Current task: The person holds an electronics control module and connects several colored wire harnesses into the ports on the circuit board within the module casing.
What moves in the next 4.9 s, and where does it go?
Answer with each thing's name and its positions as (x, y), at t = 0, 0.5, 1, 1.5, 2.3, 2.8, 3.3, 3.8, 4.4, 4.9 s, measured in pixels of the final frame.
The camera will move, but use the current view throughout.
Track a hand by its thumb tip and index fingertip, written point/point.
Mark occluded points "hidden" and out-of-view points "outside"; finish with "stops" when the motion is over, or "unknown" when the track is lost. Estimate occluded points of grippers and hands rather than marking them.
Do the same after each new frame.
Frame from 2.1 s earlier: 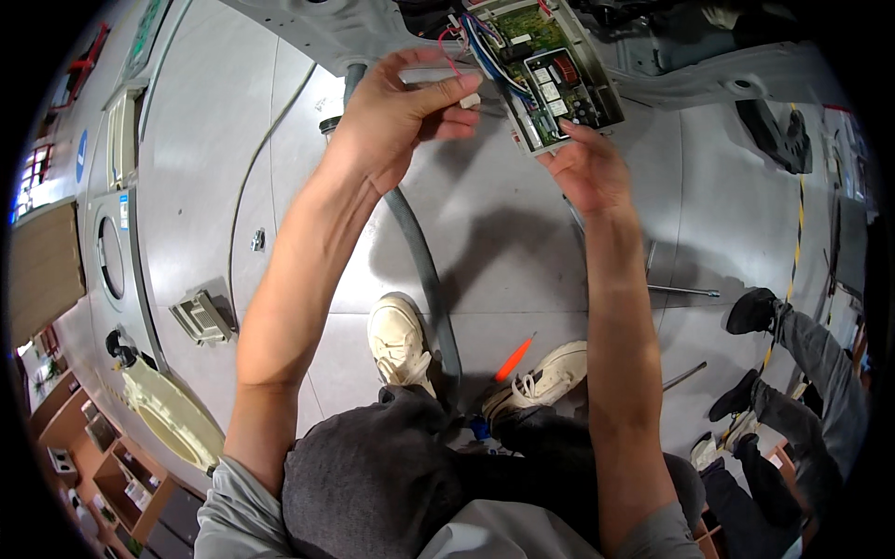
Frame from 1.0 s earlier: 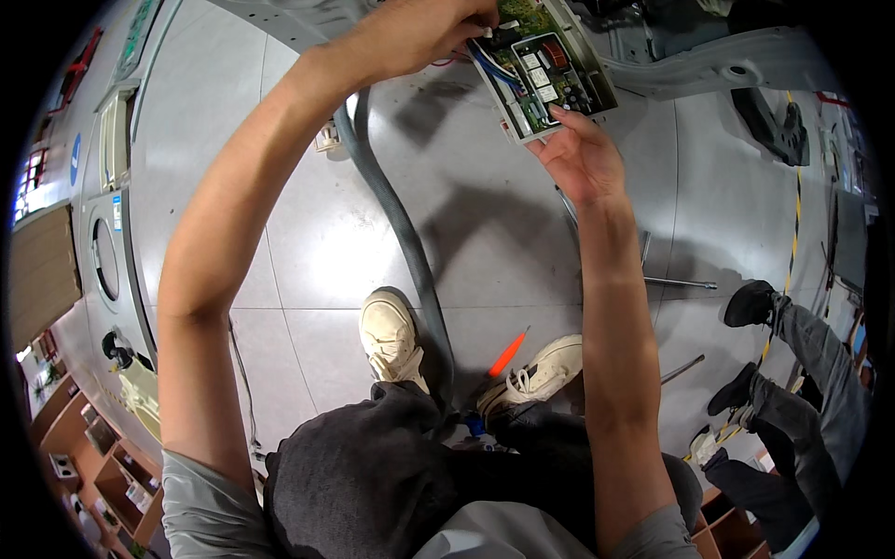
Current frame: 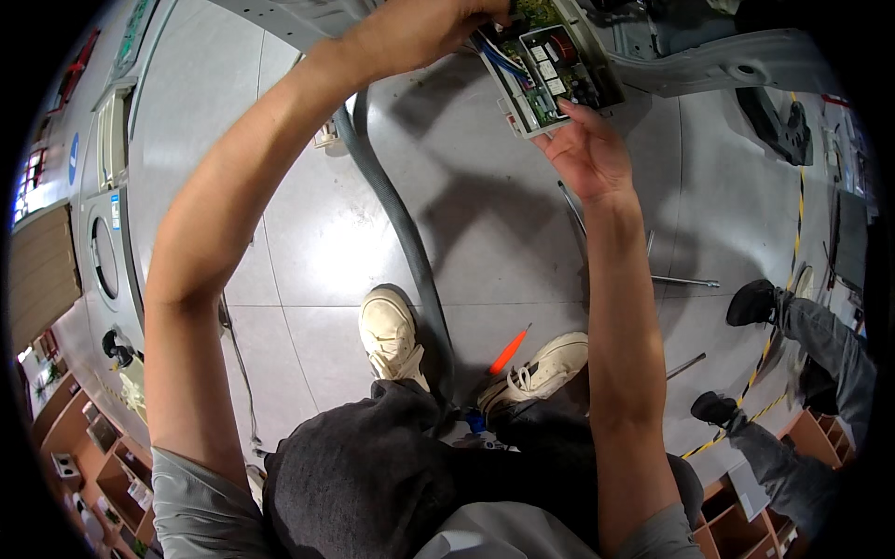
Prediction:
red wire harness with white connector: (495, 27) (498, 25) (504, 20) (509, 20) (497, 18) (492, 23) (446, 44) (474, 52) (504, 18) (500, 15)
left hand: (484, 20)/(506, 18) (475, 33)/(500, 17) (445, 55)/(435, 38) (455, 48)/(475, 62) (500, 23)/(491, 9) (498, 19)/(483, 20) (457, 62)/(454, 49) (486, 59)/(488, 43) (506, 16)/(508, 9) (495, 18)/(506, 12)
right hand: (564, 103)/(557, 69) (569, 101)/(556, 72) (581, 97)/(566, 70) (580, 98)/(565, 74) (575, 95)/(561, 71) (563, 93)/(557, 73) (566, 92)/(555, 73) (565, 92)/(554, 73) (562, 88)/(553, 69) (569, 79)/(556, 64)

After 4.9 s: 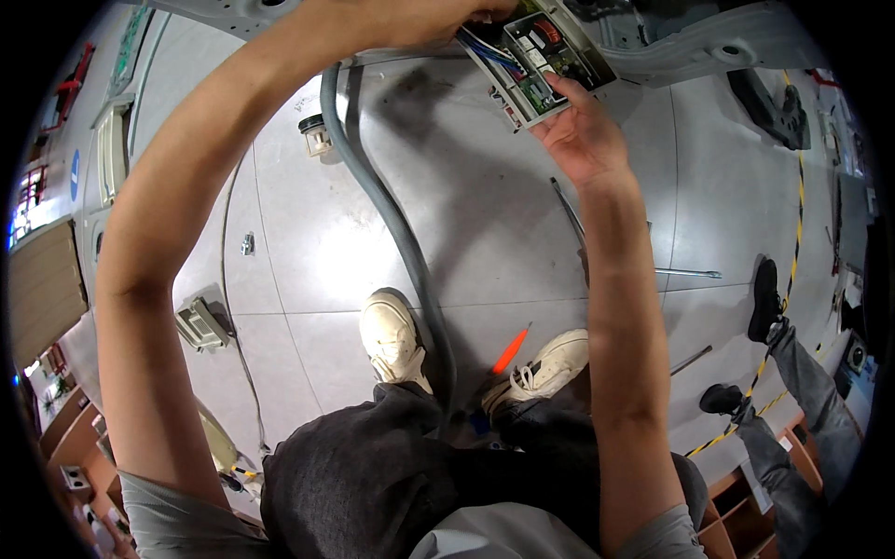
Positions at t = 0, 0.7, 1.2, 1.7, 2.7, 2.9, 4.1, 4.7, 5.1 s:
control module with green circuit board in gray casing: (527, 45) (539, 44) (543, 42) (542, 35) (535, 34) stops
red wire harness with white connector: (481, 17) (462, 37) (473, 37) (477, 33) (474, 35) (498, 13) (447, 17) (505, 3) (485, 53)
left hand: (477, 20)/(487, 14) (482, 16)/(494, 11) (497, 13)/(506, 8) (487, 14)/(508, 7) (507, 12)/(505, 8) (489, 8)/outside (470, 26)/(461, 8) (496, 3)/(502, 2) (479, 46)/(492, 44)
right hand: (556, 76)/(544, 62) (574, 69)/(559, 54) (582, 58)/(564, 49) (584, 50)/(568, 50) (583, 48)/(564, 47) (579, 45)/(564, 46) stops

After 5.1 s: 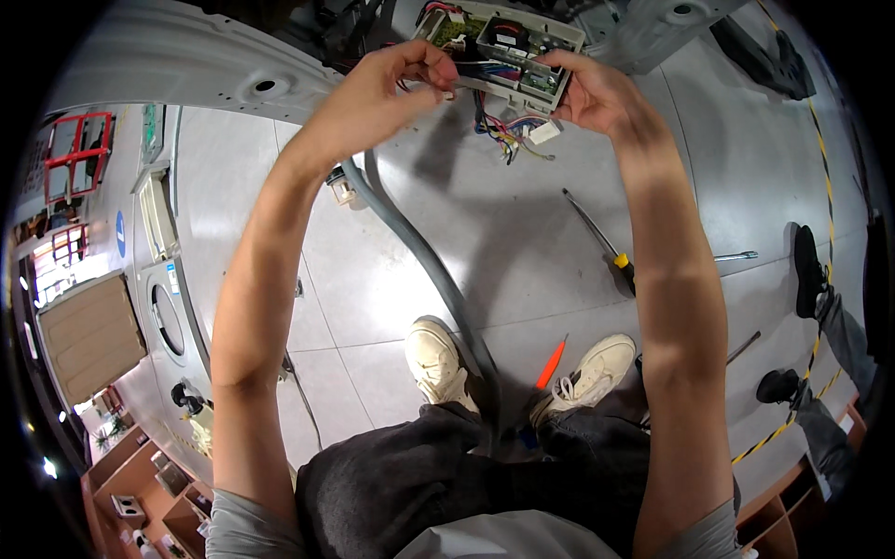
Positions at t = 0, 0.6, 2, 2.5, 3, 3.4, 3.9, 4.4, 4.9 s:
red wire harness with white connector: (446, 92) (445, 37) (436, 70) (435, 74) (436, 75) (436, 78) (454, 45) stops
left hand: (438, 88)/(450, 82) (452, 43)/(459, 25) (445, 51)/(458, 38) (447, 50)/(451, 42) (440, 57)/(456, 45) (439, 59)/(465, 42) (436, 48)/(448, 37) (438, 49)/(449, 37) (446, 55)/(461, 45)

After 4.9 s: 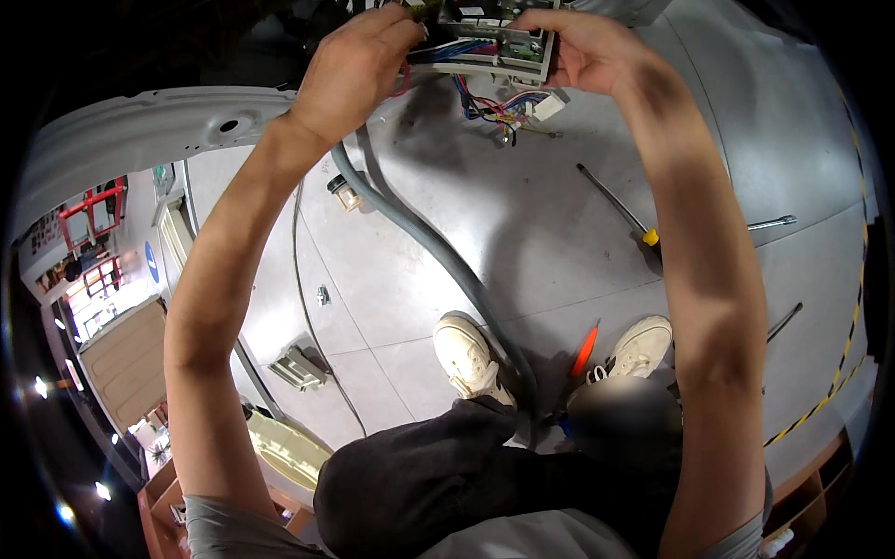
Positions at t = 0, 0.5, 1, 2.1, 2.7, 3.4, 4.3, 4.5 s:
control module with green circuit board in gray casing: (468, 25) (463, 20) (465, 22) (471, 44) (472, 52) stops
red wire harness with white connector: (420, 29) (416, 31) (418, 33) (430, 43) stops
left hand: (409, 44)/(422, 30) (409, 38)/(412, 18) (408, 43)/(418, 30) (454, 43)/(458, 57) (445, 46)/(454, 53) stops
right hand: (514, 23)/(504, 34) (512, 22)/(505, 31) (510, 28)/(504, 35) (533, 74)/(532, 84) (436, 19)/(446, 10) (440, 36)/(443, 26) (436, 34)/(445, 29) (432, 37)/(444, 30)

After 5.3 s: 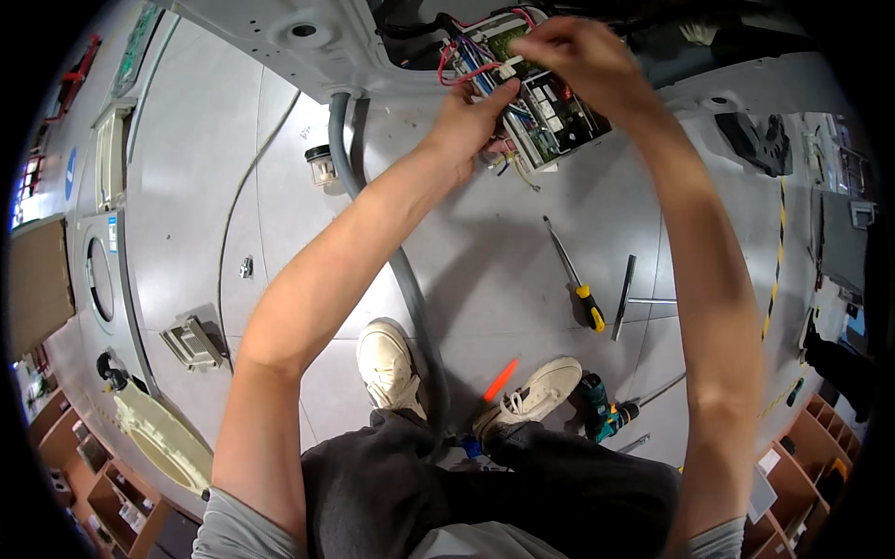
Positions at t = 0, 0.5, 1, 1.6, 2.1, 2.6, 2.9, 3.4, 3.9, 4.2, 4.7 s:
control module with green circuit board in gray casing: (531, 88) (529, 96) (522, 101) (518, 102) (531, 110) stops
red wire harness with white connector: (505, 70) (495, 72) (488, 72) (483, 79) (499, 87) (503, 83) (505, 83) (503, 83) (504, 76) (514, 71) (506, 72)
left hand: (517, 83)/(505, 87) (505, 94)/(502, 93) (511, 126)/(495, 97) (501, 133)/(485, 93) (525, 143)/(507, 110) (524, 136)/(499, 103) (523, 135)/(497, 100) (523, 136)/(498, 95) (507, 121)/(497, 99) (506, 106)/(500, 100) (498, 104)/(500, 100)
right hand: (525, 53)/(541, 50) (590, 107)/(581, 109) (577, 114)/(570, 122) (553, 52)/(553, 86) (550, 52)/(556, 70) (557, 52)/(576, 50) (546, 43)/(551, 34) (491, 54)/(502, 44) (480, 86)/(490, 31) (495, 78)/(495, 28) (483, 76)/(478, 51)

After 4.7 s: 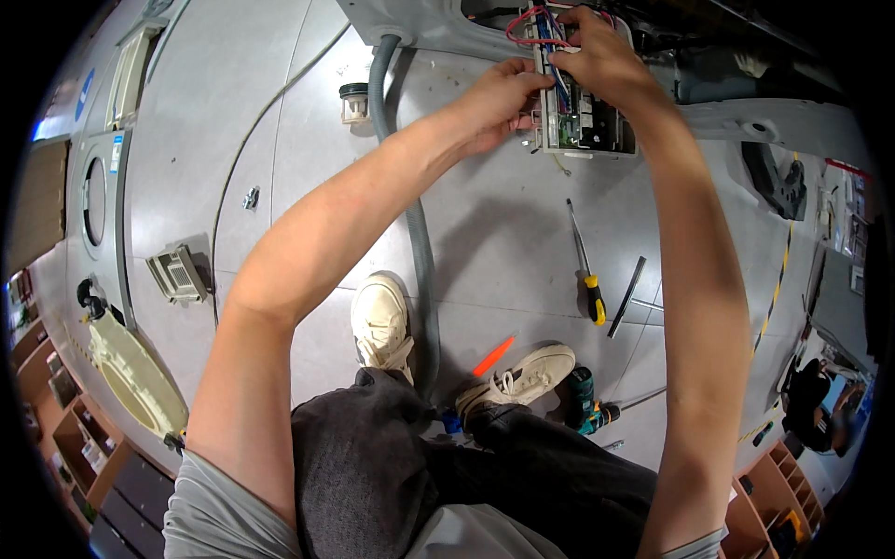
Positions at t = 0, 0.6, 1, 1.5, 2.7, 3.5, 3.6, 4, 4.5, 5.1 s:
red wire harness with white connector: (569, 49) (572, 50) (564, 45) (571, 50) (550, 46) (551, 42) (551, 43) (568, 56) (564, 55) (555, 32)
left hand: (553, 77)/(553, 75) (557, 75)/(538, 86) (553, 78)/(542, 84) (555, 76)/(532, 80) (557, 80)/(549, 78) (558, 78)/(551, 83) (557, 77)/(549, 84) (558, 78)/(546, 72) (559, 66)/(544, 60) (552, 27)/(557, 56)
right hand: (548, 47)/(546, 24) (559, 50)/(562, 26) (555, 50)/(561, 24) (552, 52)/(568, 28) (531, 40)/(555, 23) (550, 38)/(562, 22) (547, 32)/(562, 22) (562, 32)/(563, 18) (560, 14)/(567, 11) (553, 6)/outside

